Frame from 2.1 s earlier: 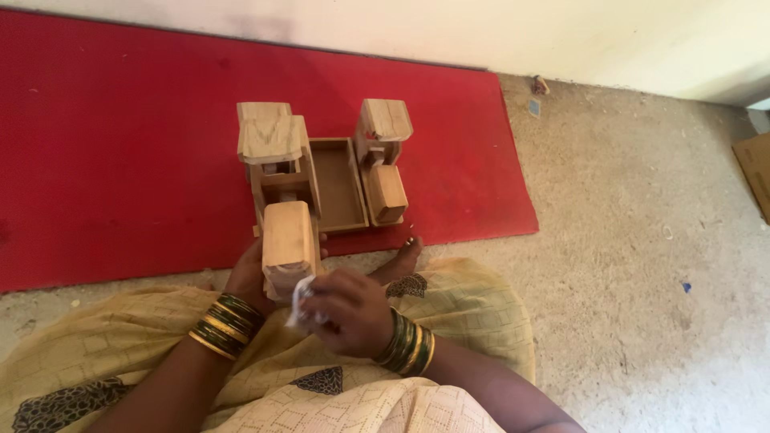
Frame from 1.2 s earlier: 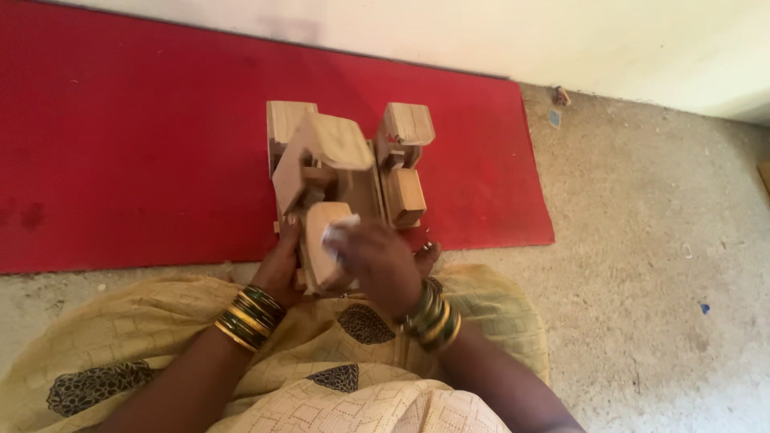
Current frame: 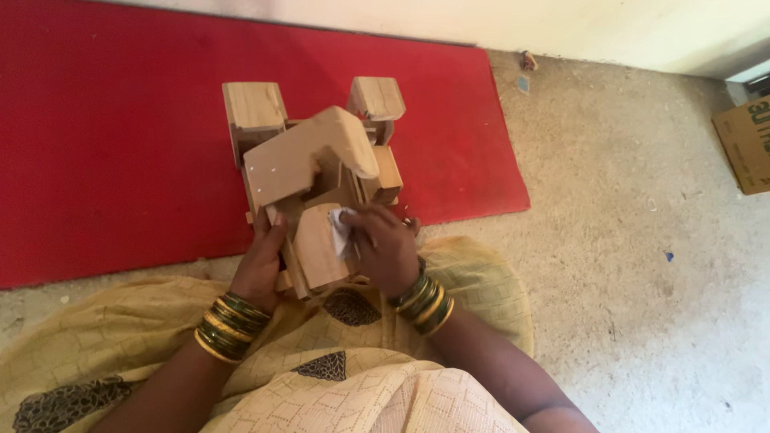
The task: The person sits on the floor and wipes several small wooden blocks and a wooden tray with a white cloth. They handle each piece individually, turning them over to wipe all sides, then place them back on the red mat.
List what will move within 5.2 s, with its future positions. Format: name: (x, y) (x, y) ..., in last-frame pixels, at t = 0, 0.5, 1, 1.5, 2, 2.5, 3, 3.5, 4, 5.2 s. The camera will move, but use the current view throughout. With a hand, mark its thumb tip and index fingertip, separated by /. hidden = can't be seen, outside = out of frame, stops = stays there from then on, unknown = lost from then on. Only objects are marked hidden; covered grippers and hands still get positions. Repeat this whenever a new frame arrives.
wooden toy tractor: (313, 198) (301, 191) (283, 174) (325, 201) (305, 192) (307, 199) (329, 221) (327, 220) (334, 235) (306, 205)
white cloth: (340, 229) (319, 244) (312, 265) (337, 208) (350, 232) (351, 207) (369, 141) (358, 159) (349, 163) (380, 185)
left hand: (280, 215)/(278, 195) (270, 211)/(283, 198) (246, 199)/(297, 200) (281, 215)/(304, 220) (277, 215)/(303, 206) (279, 216)/(316, 214) (305, 239)/(309, 218) (308, 232)/(297, 203) (326, 243)/(310, 204) (287, 213)/(329, 223)
right hand: (355, 227)/(345, 217) (321, 274)/(312, 259) (324, 287)/(312, 278) (351, 219)/(334, 205) (344, 245)/(347, 232) (367, 211)/(365, 199) (382, 154)/(370, 146) (372, 169)/(358, 167) (347, 180)/(345, 166) (388, 190)/(372, 183)

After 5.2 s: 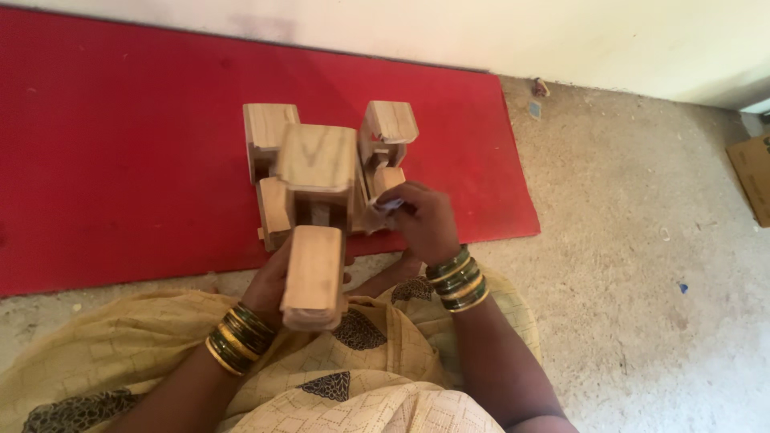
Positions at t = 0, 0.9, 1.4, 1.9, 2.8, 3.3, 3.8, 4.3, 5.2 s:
wooden toy tractor: (316, 223) (336, 222) (326, 222) (303, 216) (303, 218) (313, 230) (315, 241) (322, 203) (245, 211)
white cloth: (390, 206) (339, 221) (313, 212) (358, 233) (344, 256) (371, 211) hidden hidden (331, 249)
left hand: (297, 230)/(338, 241) (316, 253)/(321, 227) (302, 246)/(306, 219) (285, 232)/(324, 237) (280, 238)/(308, 234) (298, 243)/(334, 250) (296, 245)/(331, 251) (232, 215)/(269, 215) (244, 234)/(263, 225)
right hand: (397, 211)/(382, 203) (315, 243)/(322, 228) (339, 235)/(313, 215) (371, 234)/(371, 220) (347, 263)/(343, 245) (377, 207)/(372, 196) (385, 201)/(353, 199) (389, 204)/(368, 196) (316, 271)/(329, 204)

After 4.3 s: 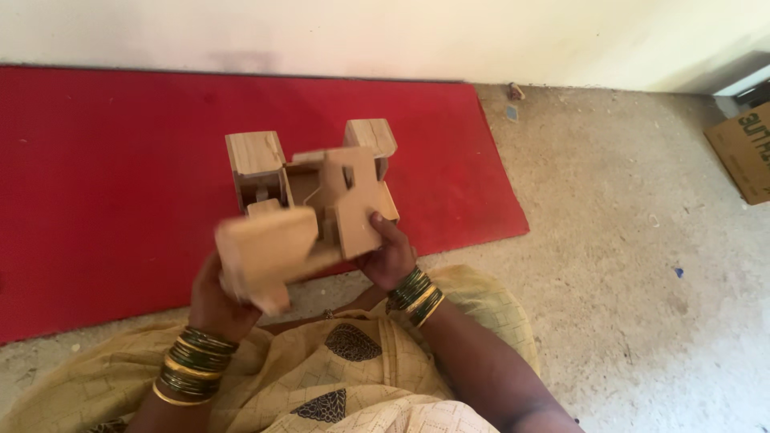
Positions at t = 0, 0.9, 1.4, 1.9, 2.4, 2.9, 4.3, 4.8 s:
wooden toy tractor: (313, 223) (238, 237) (238, 239) (240, 238) (243, 239) (255, 245) (247, 244) (237, 234)
white cloth: hidden (323, 266) (319, 233) (312, 278) (322, 237) (341, 241) (336, 282) (325, 283)
left hand: (224, 242)/(262, 239) (238, 260)/(258, 250) (239, 260)/(262, 253) (244, 262)/(260, 251) (252, 264)/(263, 249) (260, 266)/(267, 252) (252, 268)/(267, 251) (244, 260)/(255, 249)
right hand: (378, 218)/(358, 211) (310, 289)/(318, 223) (320, 254)/(318, 237) (312, 288)/(303, 266) (322, 264)/(312, 243) (335, 270)/(325, 245) (332, 267)/(322, 247) (333, 263)/(318, 258)

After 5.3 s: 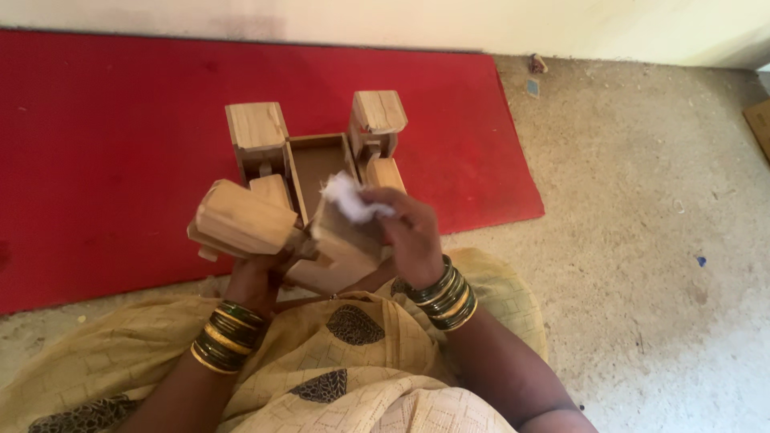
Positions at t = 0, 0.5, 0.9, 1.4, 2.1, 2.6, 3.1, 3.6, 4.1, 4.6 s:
wooden toy tractor: (295, 235) (306, 240) (275, 235) (286, 206) (436, 136) (424, 146) stops
white cloth: (351, 198) (391, 196) (354, 242) hidden hidden hidden (376, 176) hidden hidden hidden
shallow wooden tray: (322, 172) (322, 172) (322, 172) (322, 172) (322, 172) (322, 172) (322, 172) (326, 177) (348, 225) (338, 232)
left hand: (283, 249)/(273, 227) (310, 261)/(290, 234) (269, 251)/(257, 242) (282, 256)/(273, 261) (256, 247)/(234, 230) (266, 242)/(257, 226) (272, 238)/(257, 227) (269, 227)/(257, 217) (265, 216)/(283, 220) (276, 245)/(278, 220)
right hand: (375, 209)/(357, 196) (409, 200)/(396, 192) (368, 216)/(344, 232) (342, 267)/(319, 233) (434, 177)/(457, 148) (416, 179)/(442, 175) (370, 203)/(377, 176) (330, 223)/(319, 214) (418, 202)/(389, 201) (410, 198)/(419, 170)

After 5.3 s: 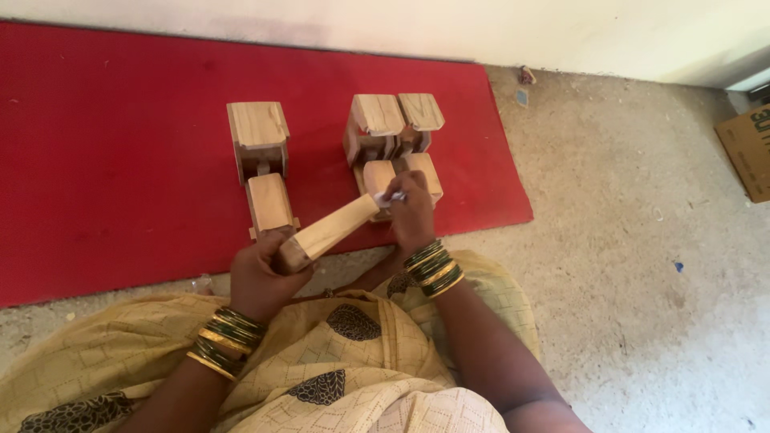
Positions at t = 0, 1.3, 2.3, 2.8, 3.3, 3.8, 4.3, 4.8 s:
white cloth: (387, 198) hidden (345, 225) (384, 199) (380, 247) (406, 186) (360, 214) (316, 241)
shallow wooden tray: (331, 232) (321, 232) (326, 239) (327, 228) (346, 236) (331, 252) (336, 248) (333, 242)
left hand: (318, 264)/(300, 230) (286, 257)/(279, 226) (324, 265)/(315, 241) (315, 260)/(306, 230) (267, 240)/(294, 220) (291, 281)/(291, 218) (315, 277)/(303, 222) (311, 249)/(297, 211)
right hand: (394, 197)/(390, 192) (391, 192)/(374, 181) (341, 220)/(334, 215) (389, 189)/(379, 178) (394, 238)/(378, 244) (409, 195)/(401, 175) (342, 224)/(331, 199) (328, 250)/(312, 232)

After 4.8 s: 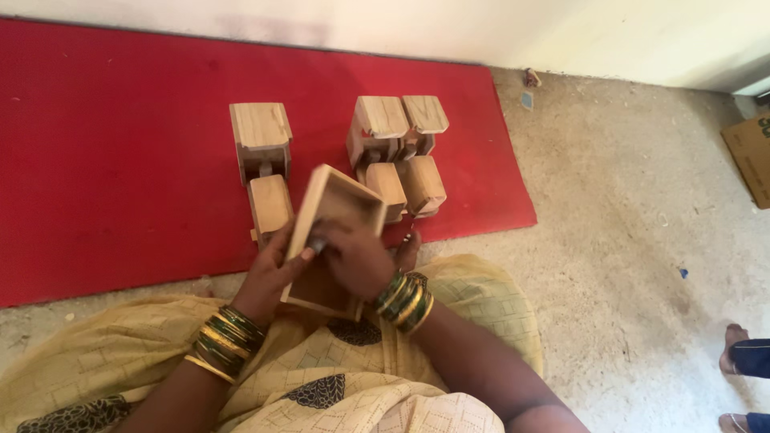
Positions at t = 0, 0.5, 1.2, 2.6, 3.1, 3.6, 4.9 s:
white cloth: (318, 243) (359, 191) (384, 189) hidden hidden (444, 172) (364, 209)
shallow wooden tray: (334, 244) (330, 230) (339, 245) (450, 166) (449, 168) (444, 164) (444, 164)
left hand: (313, 251)/(299, 213) (311, 257)/(293, 211) (320, 270)/(304, 216) (238, 232)/(252, 219) (229, 227)/(236, 216) (220, 221)/(227, 212) (317, 317)/(315, 292)
right hand: (329, 252)/(313, 234) (363, 211)/(357, 194) (399, 185)/(386, 176) (454, 199)/(446, 199) (455, 198)/(447, 197) (452, 176)/(448, 164) (381, 192)/(365, 187)

